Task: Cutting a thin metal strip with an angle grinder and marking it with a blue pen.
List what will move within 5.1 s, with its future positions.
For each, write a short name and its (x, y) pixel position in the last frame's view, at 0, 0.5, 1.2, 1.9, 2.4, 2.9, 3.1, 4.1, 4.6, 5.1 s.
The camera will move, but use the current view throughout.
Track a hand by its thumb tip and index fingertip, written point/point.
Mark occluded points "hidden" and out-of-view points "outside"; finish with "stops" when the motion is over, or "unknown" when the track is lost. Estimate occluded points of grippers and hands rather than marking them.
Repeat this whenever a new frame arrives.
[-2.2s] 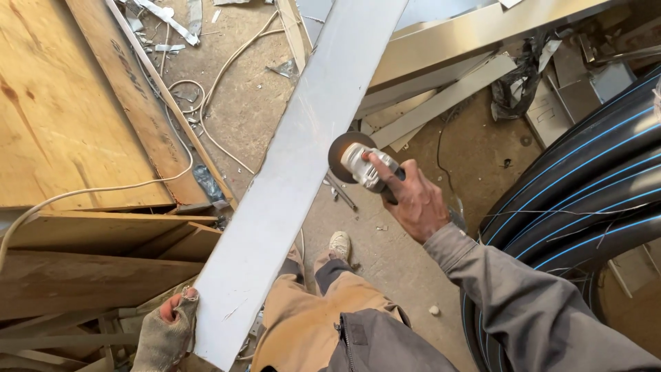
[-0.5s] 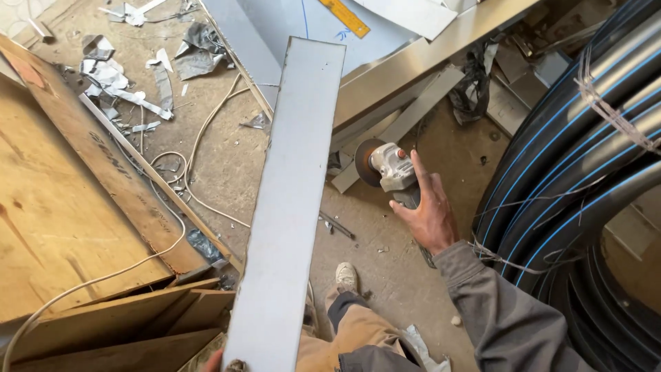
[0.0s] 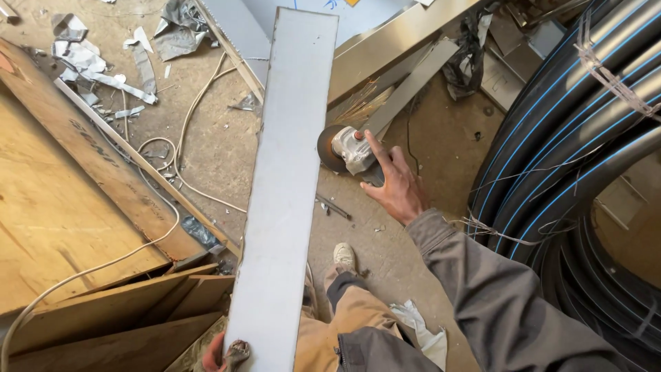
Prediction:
long straight metal strip: hidden hidden (289, 162) hidden hidden (305, 181) (305, 176) (305, 122) (284, 83) (272, 192)
gray corded angle grinder: (362, 160) (355, 204) (357, 265) (379, 196) (389, 70) (377, 71) (373, 119) (381, 243) (367, 303) (436, 256)
right hand: (363, 188)/(369, 131) (363, 232)/(360, 183) (360, 294)/(354, 247) (384, 222)/(385, 168) (385, 99)/(408, 29) (376, 103)/(388, 33) (374, 152)/(384, 89) (388, 269)/(383, 217) (384, 325)/(364, 293) (435, 284)/(449, 238)

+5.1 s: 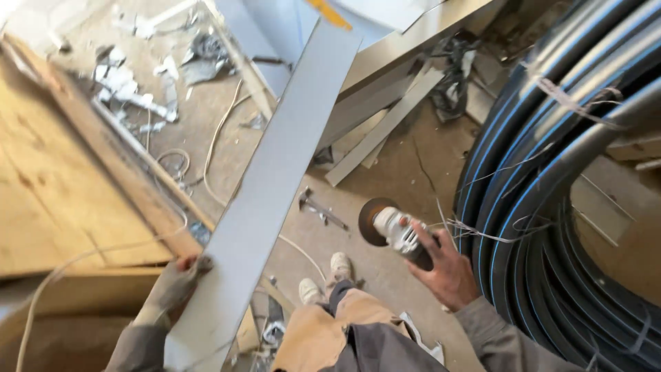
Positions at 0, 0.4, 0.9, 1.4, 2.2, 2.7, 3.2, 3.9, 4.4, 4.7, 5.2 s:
long straight metal strip: (270, 191) (230, 165) (213, 102) (278, 51) (274, 31) (267, 23) (270, 29) (272, 23) (273, 28) (271, 29) (275, 24)
gray corded angle grinder: (407, 239) (454, 189) (455, 164) (440, 156) (432, 127) (410, 144) (397, 163) (405, 196) (419, 173) (432, 161) (442, 148)
left hand: (205, 263)/(213, 264) (126, 221)/(123, 220) (101, 57)/(107, 59) outside (344, 53)/(345, 54) (347, 55)/(342, 56) (341, 57)/(343, 56) (354, 49)/(345, 52) (356, 52)/(346, 54) (356, 53)/(348, 55) (351, 59)/(353, 53)
right hand: (407, 266)/(416, 220) (436, 213)/(477, 167) (427, 181)/(483, 152) (414, 155)/(475, 145) (413, 144)/(456, 112) (391, 163)/(431, 131) (378, 179)/(419, 153) (403, 184)/(423, 187) (421, 157)/(422, 160) (434, 142)/(432, 149) (444, 128)/(449, 138)

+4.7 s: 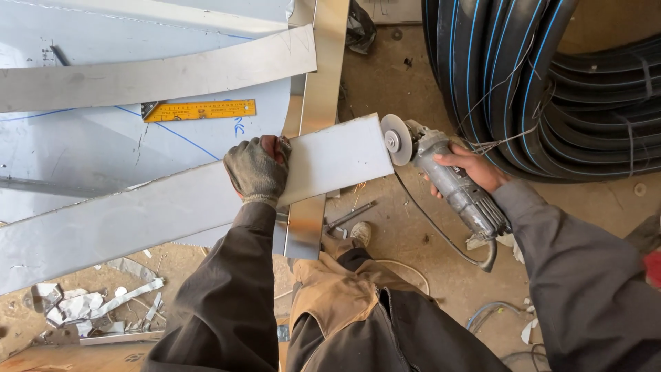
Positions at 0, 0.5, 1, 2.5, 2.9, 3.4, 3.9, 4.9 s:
long straight metal strip: (181, 206) (180, 199) (199, 234) (211, 231) (206, 227) (230, 205) (251, 201) (257, 197)
gray corded angle grinder: (447, 170) (438, 146) (464, 151) (429, 185) (433, 211) (422, 208) (415, 170) (396, 168)
left hand: (278, 141)/(272, 150) (282, 152)/(277, 145) (296, 196)/(294, 196) (297, 207)/(301, 201) (294, 199)/(300, 189) (254, 180)/(232, 156) (244, 170)/(238, 173) (242, 171)/(238, 175)
right hand: (437, 158)/(427, 151) (431, 136)/(426, 124) (450, 152)/(461, 112) (424, 207)/(436, 157) (428, 235)/(445, 188) (410, 231)/(438, 186) (398, 188)/(442, 149) (379, 187)/(416, 151)

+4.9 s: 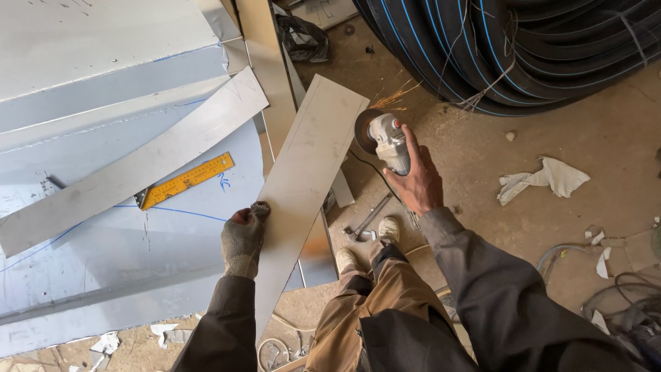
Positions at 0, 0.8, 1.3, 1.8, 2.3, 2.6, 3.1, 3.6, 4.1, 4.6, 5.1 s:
long straight metal strip: (281, 227) (277, 218) (290, 187) (285, 183) (290, 188) (290, 186) (290, 179) (293, 173) (309, 146) (312, 141) (304, 123)
gray corded angle grinder: (393, 150) (359, 187) (386, 186) (375, 105) (361, 124) (358, 142) (354, 166) (354, 192) (378, 167) (382, 189) (391, 215)
left hand: (257, 210)/(255, 215) (254, 200)/(252, 209) (267, 163)/(249, 151) (249, 322)/(243, 321) (256, 314)/(257, 317) (255, 313)/(256, 317) (261, 302)/(265, 307) (275, 291)/(279, 294) (307, 275)/(315, 281) (314, 268)/(318, 270) (312, 251)/(315, 254)
right hand: (386, 173)/(406, 127) (358, 211)/(369, 167) (379, 210)/(399, 163) (369, 131)/(388, 76) (361, 150)/(371, 98) (358, 166)/(368, 116) (357, 190)/(362, 142) (359, 217)/(360, 170) (376, 192)/(386, 141) (388, 212)/(387, 165) (402, 239)/(393, 196)

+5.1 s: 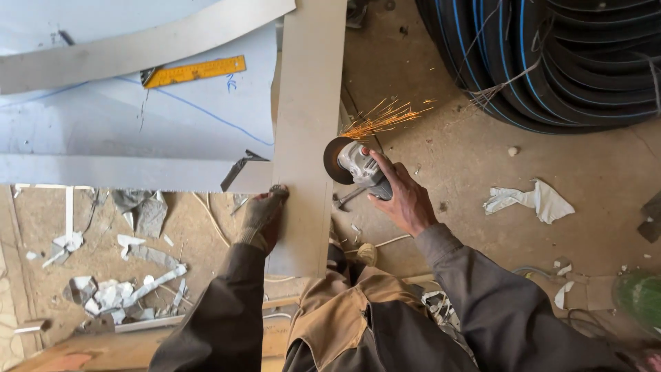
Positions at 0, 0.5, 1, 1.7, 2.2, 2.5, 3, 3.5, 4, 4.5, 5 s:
long straight metal strip: (313, 57) (304, 44) (294, 60) (298, 58) (300, 53) (299, 48) (317, 31) outside outside outside outside
gray corded angle grinder: (368, 173) (364, 200) (360, 217) (363, 186) (362, 155) (369, 138) (427, 164) (423, 173) (405, 167) (418, 155) (427, 156)
left hand: (281, 187)/(284, 193) (275, 162)/(278, 169) (270, 127)/(267, 136) (266, 133)/(269, 138) (264, 141)/(265, 142) (260, 141)/(266, 143) (267, 175)/(275, 190) (226, 96)/(243, 105) (268, 33)/(277, 44) (277, 54)/(289, 69) (284, 70)/(295, 81)
right hand: (371, 200)/(375, 152) (375, 221)/(368, 178) (379, 238)/(357, 205) (374, 207)/(363, 171) (372, 179)/(366, 137) (374, 166)/(378, 116) (425, 155)/(422, 133) (425, 163)/(414, 144) (399, 158)/(400, 126) (413, 150)/(411, 116) (420, 152)/(420, 115)

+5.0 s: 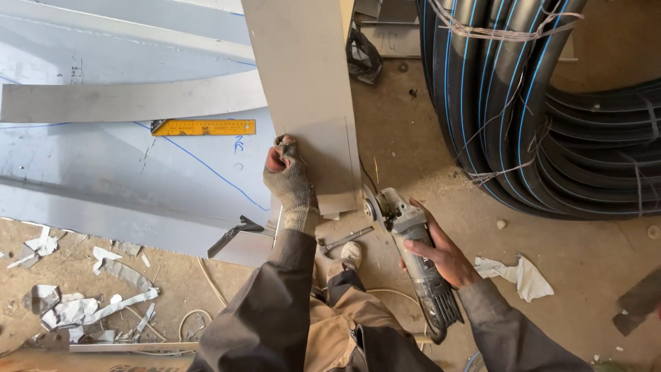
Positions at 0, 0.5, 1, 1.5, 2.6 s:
long straight metal strip: (296, 26) (306, 31) (307, 36) (329, 62) (331, 150)
gray corded angle grinder: (416, 248) (415, 248) (415, 241) (407, 224) (398, 232)
left hand: (286, 141)/(296, 151) (299, 152)/(305, 158) (297, 162)/(304, 166) (295, 189)/(300, 195) (259, 285)/(260, 290)
right hand: (409, 246)/(414, 202) (410, 247)/(411, 199) (407, 237)/(407, 199) (403, 215)/(395, 200) (402, 219)/(386, 213)

